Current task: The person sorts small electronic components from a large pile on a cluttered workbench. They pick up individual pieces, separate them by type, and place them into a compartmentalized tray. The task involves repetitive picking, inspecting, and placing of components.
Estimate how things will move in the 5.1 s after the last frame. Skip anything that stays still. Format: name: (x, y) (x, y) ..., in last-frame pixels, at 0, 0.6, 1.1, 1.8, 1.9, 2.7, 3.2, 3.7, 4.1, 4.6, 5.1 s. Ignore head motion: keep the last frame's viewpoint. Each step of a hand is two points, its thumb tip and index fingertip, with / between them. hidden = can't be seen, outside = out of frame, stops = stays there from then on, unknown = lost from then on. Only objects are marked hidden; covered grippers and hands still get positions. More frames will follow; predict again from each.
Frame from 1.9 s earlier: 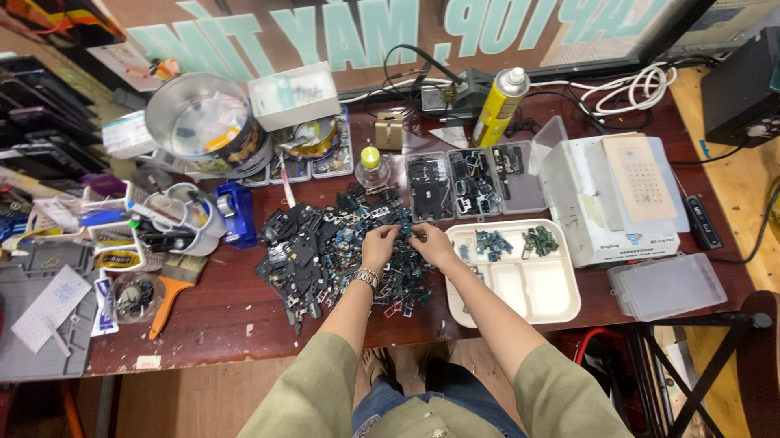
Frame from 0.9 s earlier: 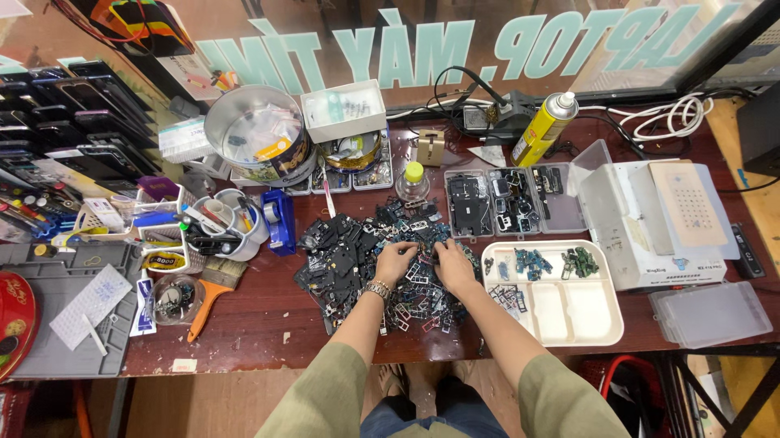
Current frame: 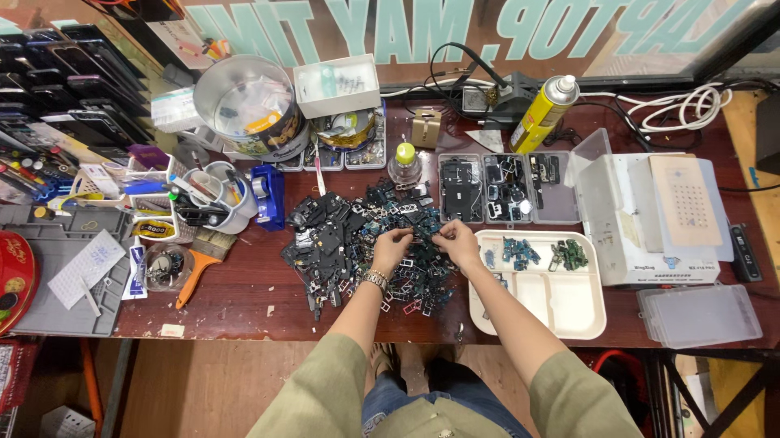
small dark SIM tray: (435, 236) (428, 238) (424, 235) (429, 227) (430, 227) (472, 257) (490, 282) hidden hidden hidden hidden
silver SIM tray frame: hidden hidden hidden hidden hidden hidden hidden hidden hidden (410, 247) (474, 270)
left hand: (410, 237)/(412, 233) (425, 244)/(425, 241) (418, 239)/(418, 234) (421, 237)/(421, 236) (422, 238)/(422, 237) (471, 264)/(467, 257) (478, 275)/(478, 278) (434, 258)/(434, 255) (393, 256)/(390, 253) (398, 246)/(396, 245) (463, 272)/(467, 272)
right hand: (433, 238)/(441, 234) (440, 237)/(440, 231) (434, 240)/(431, 233) (438, 228)/(438, 222) (438, 230)/(435, 221) (481, 259)/(479, 259) (501, 288)/(499, 289) (463, 272)/(466, 264) (411, 270)/(415, 259) (412, 256)/(415, 247) (476, 275)/(477, 275)

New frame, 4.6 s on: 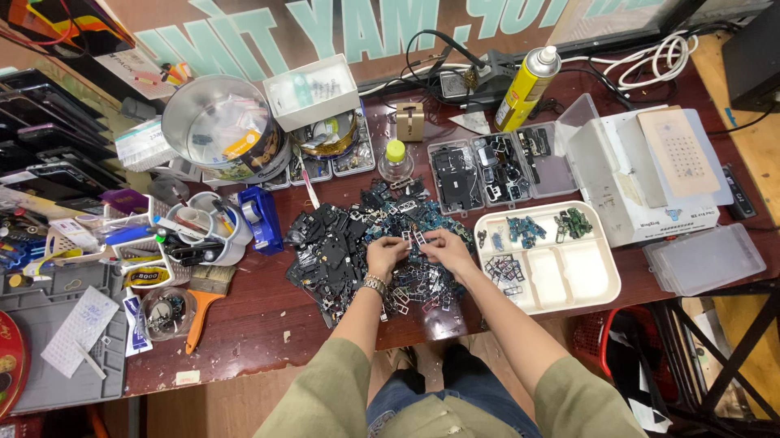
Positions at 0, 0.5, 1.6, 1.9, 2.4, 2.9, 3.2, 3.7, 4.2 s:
silver SIM tray frame: (419, 240) (487, 250) hidden hidden hidden hidden hidden hidden hidden
small blue circuit board: hidden hidden hidden hidden (466, 215) (457, 213) (452, 204) (483, 197) (540, 194)
left hand: (406, 241)/(405, 240) (477, 255)/(480, 254) (388, 247)/(384, 243) (387, 236)/(386, 232) (443, 220)/(435, 218) (445, 224)/(438, 221) (455, 214)/(446, 213) (474, 194)/(473, 193) (505, 190)/(504, 188)
right hand: (423, 248)/(424, 239) (490, 255)/(490, 255) (404, 245)/(408, 234) (405, 238)/(411, 234) (464, 217)/(467, 212) (459, 217)/(461, 214) (458, 199)/(453, 203) (479, 202)/(481, 201) (546, 198)/(539, 188)

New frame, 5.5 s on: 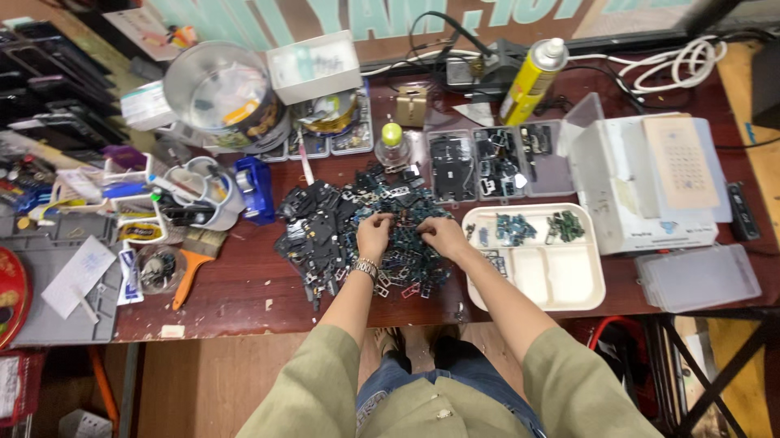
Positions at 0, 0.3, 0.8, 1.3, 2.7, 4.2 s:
left hand: (386, 220)/(391, 219) (385, 229)/(388, 227) (404, 238)/(400, 232) (416, 224)/(419, 222) (420, 295)/(417, 281) (410, 239)/(412, 237)
right hand: (422, 236)/(418, 227) (414, 238)/(417, 231) (433, 234)/(435, 227) (429, 221)/(427, 218) (444, 246)/(447, 238) (441, 256)/(451, 251)

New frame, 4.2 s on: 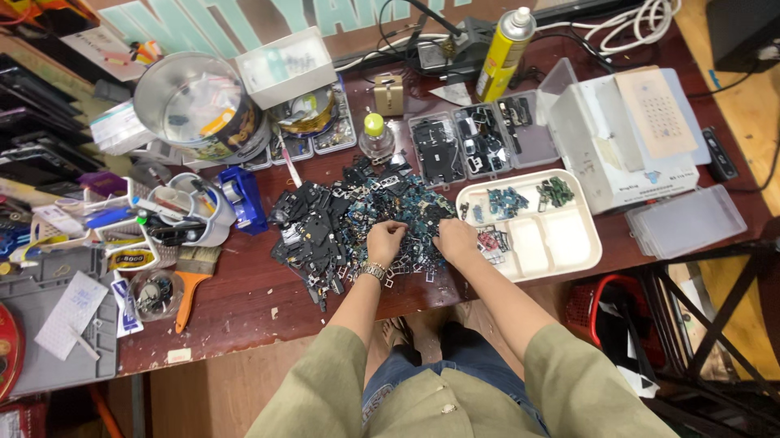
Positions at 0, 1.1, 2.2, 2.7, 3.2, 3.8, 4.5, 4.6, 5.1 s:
small teal circuit board: hidden hidden (431, 209) (427, 207) (510, 190) hidden hidden hidden hidden
left hand: (403, 228)/(404, 226) (394, 220)/(392, 216) (408, 214)/(404, 211) (407, 205)/(403, 203) (487, 203)/(485, 199) (452, 191)/(455, 189) (384, 211)/(384, 210) (388, 208)/(387, 206) (399, 209)/(388, 205)
right hand: (436, 240)/(445, 233) (419, 224)/(424, 219) (435, 215)/(434, 207) (429, 212)/(431, 208) (511, 196)/(519, 188) (475, 191)/(477, 186) (427, 212)/(427, 199) (423, 207)/(428, 198) (428, 190)/(418, 183)

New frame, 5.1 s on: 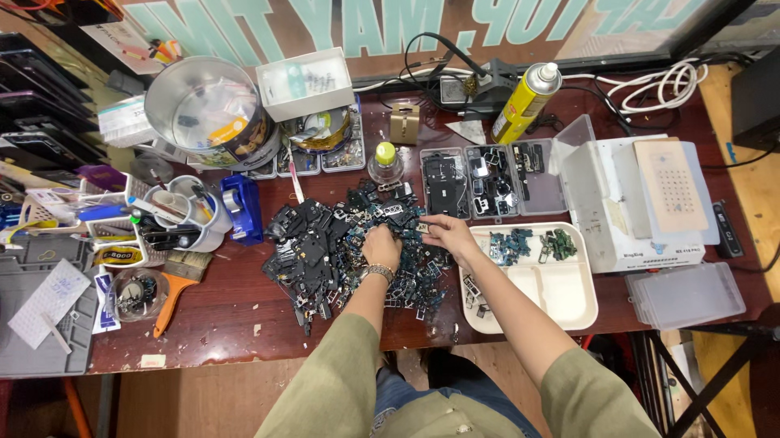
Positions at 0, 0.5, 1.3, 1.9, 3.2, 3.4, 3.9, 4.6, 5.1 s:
small silver and black phone part: (422, 226) (408, 219) (457, 227) (525, 183) hidden hidden hidden hidden hidden
left hand: (398, 242)/(387, 236) (404, 220)/(409, 214) (450, 224)/(451, 220) (482, 204)/(485, 201) (480, 250)/(481, 251) (476, 252)/(479, 255) (497, 258)/(505, 259) (449, 244)/(455, 242) (412, 242)/(416, 240)
right hand: (430, 227)/(421, 219) (423, 229)/(416, 218) (464, 229)/(464, 227) (525, 184)/(528, 178) (504, 254)/(503, 251) (532, 252)/(533, 248) (548, 253)/(546, 251) (478, 252)/(478, 243) (436, 234)/(433, 230)

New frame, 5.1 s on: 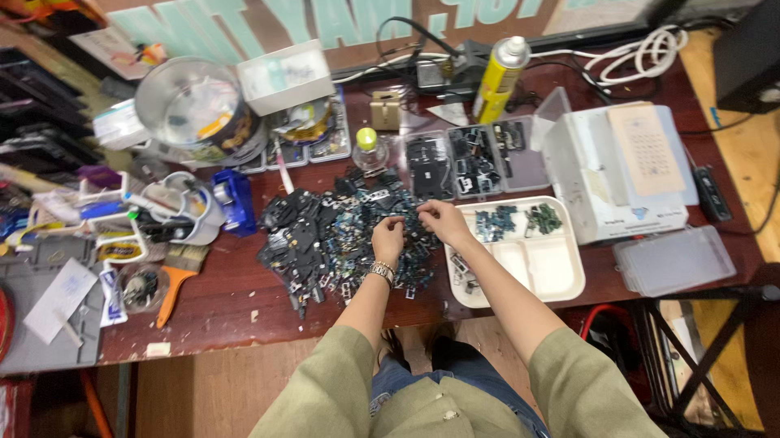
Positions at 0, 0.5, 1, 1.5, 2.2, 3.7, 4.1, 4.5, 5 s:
small black phone bracket: hidden hidden hidden (407, 209) (407, 203) (491, 164) hidden hidden hidden
left hand: (399, 224)/(403, 223) (350, 231)/(355, 227) (357, 214)/(360, 212) (377, 202)/(380, 200) (399, 210)/(401, 208) (479, 186)/(479, 184) (466, 185)/(470, 184) (388, 201)/(384, 197) (371, 211)/(372, 207)
right hand: (421, 215)/(419, 211) (374, 225)/(371, 205) (382, 216)/(378, 204) (411, 214)/(408, 207) (414, 207)/(412, 200) (499, 171)/(498, 160) (477, 178)/(477, 170) (416, 203)/(414, 195) (398, 197)/(395, 191)

